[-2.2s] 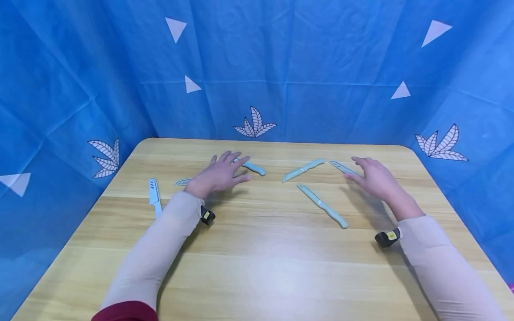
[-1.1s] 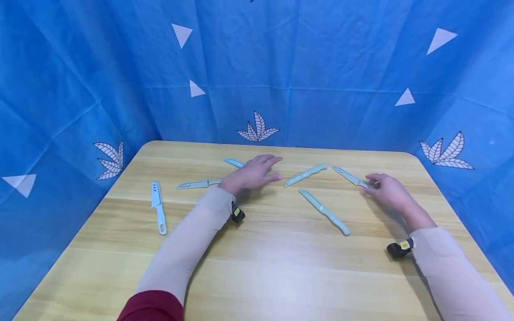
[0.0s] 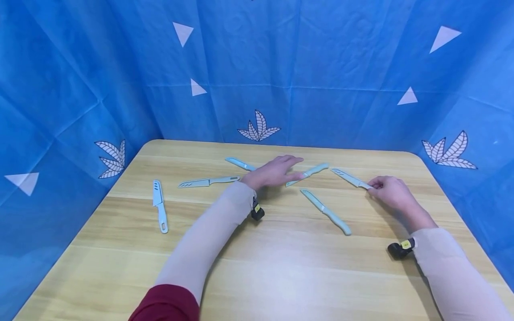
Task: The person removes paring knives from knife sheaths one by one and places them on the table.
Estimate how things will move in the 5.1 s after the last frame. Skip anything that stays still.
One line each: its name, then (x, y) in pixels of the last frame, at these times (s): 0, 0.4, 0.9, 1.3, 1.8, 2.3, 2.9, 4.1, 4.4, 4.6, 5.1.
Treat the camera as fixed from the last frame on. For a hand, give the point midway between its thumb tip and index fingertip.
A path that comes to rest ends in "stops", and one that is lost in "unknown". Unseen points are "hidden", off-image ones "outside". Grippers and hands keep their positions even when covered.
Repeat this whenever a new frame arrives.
light blue paring knife with a hole in its handle: (361, 185) (361, 184) (360, 184) (354, 184) (346, 187) (341, 188) (334, 190) (313, 200) (310, 201) (309, 201) (306, 197)
light blue slotted knife sheath: (346, 177) (346, 178) (346, 178) (338, 178) (332, 184) (326, 186) (318, 187) (297, 195) (293, 197) (293, 196) (289, 190)
right hand: (366, 188) (365, 189) (366, 189) (359, 188) (351, 190) (345, 191) (338, 190) (315, 203) (312, 204) (311, 204) (308, 201)

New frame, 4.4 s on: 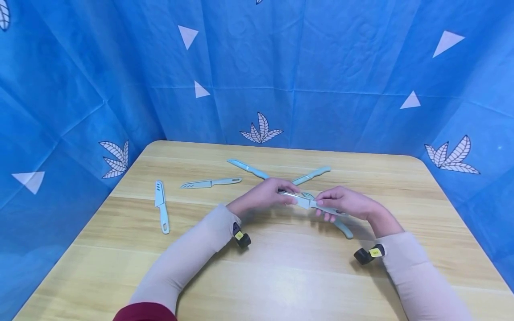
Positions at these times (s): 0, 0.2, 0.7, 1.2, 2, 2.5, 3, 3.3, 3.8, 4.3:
light blue paring knife with a hole in its handle: (312, 203) (311, 203) (308, 199) (304, 203) (298, 208) (298, 212) stops
light blue slotted knife sheath: (295, 199) (295, 198) (291, 192) (286, 196) (280, 202) (280, 204) stops
left hand: (296, 197) (291, 193) (285, 187) (279, 185) (274, 189) (275, 192) stops
right hand: (314, 206) (313, 206) (310, 203) (304, 205) (296, 211) (296, 214) (297, 217) stops

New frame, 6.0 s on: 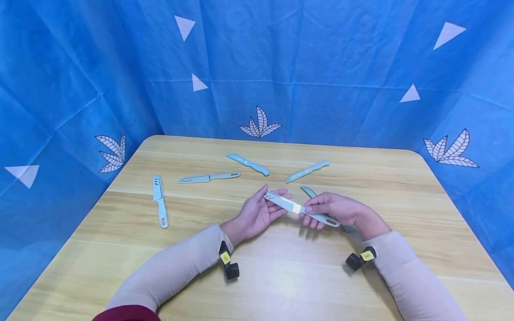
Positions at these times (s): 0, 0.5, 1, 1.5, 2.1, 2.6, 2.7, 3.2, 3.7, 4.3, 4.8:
light blue paring knife with a hole in its handle: (302, 210) (303, 210) (305, 210) (306, 211) (308, 211) (309, 211) (310, 212) (313, 215) (314, 214) (319, 214) (323, 213)
right hand: (301, 215) (301, 215) (304, 215) (306, 217) (308, 218) (309, 218) (310, 219) (313, 222) (315, 222) (319, 220) (323, 219)

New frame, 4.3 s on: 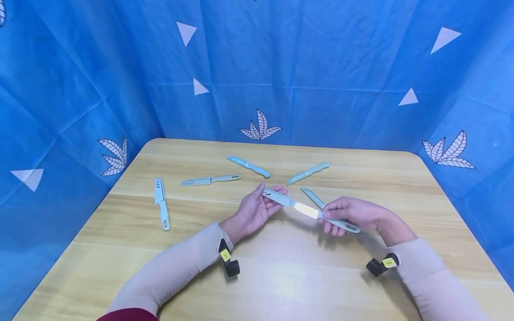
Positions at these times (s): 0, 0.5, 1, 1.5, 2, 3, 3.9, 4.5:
light blue paring knife with a hole in its handle: (320, 215) (323, 214) (329, 214) (332, 213) (337, 206) (352, 198) (369, 198) (377, 200)
light blue slotted knife sheath: (276, 196) (276, 195) (279, 193) (277, 191) (283, 191) (310, 192) (337, 195) (347, 198)
left hand: (269, 184) (268, 183) (270, 181) (269, 179) (276, 179) (305, 176) (336, 183) (345, 185)
right hand: (319, 221) (324, 220) (330, 220) (335, 220) (341, 215) (353, 205) (367, 204) (376, 205)

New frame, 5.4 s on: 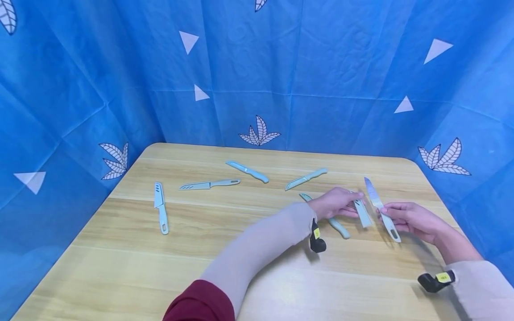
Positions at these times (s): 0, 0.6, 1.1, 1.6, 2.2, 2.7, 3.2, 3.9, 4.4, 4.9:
light blue slotted knife sheath: (362, 213) (367, 220) (369, 223) (371, 224) (374, 227) stops
left hand: (362, 199) (367, 208) (368, 211) (367, 212) (370, 214) (367, 209) (354, 202) (338, 199) (327, 199) (319, 199)
right hand: (380, 212) (380, 215) (381, 220) (380, 221) (381, 223) (381, 222) (381, 221) (382, 208) (366, 206) (347, 213)

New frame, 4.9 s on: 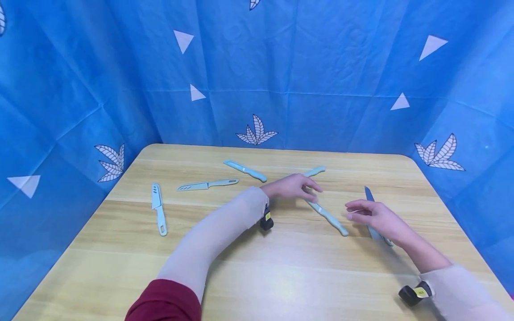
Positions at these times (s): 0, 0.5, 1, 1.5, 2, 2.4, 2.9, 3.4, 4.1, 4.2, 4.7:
mint green sheathed paring knife: (323, 212) (323, 212) (323, 213) (322, 214) (322, 210) (319, 209) (314, 205) (304, 205) (296, 210) (295, 211) (291, 215)
left hand: (317, 197) (313, 200) (309, 205) (306, 208) (304, 206) (301, 204) (295, 201) (286, 201) (279, 205) (278, 206) (274, 209)
right hand: (345, 211) (333, 217) (329, 222) (330, 223) (330, 217) (328, 213) (323, 208) (314, 204) (298, 212) (297, 213) (289, 218)

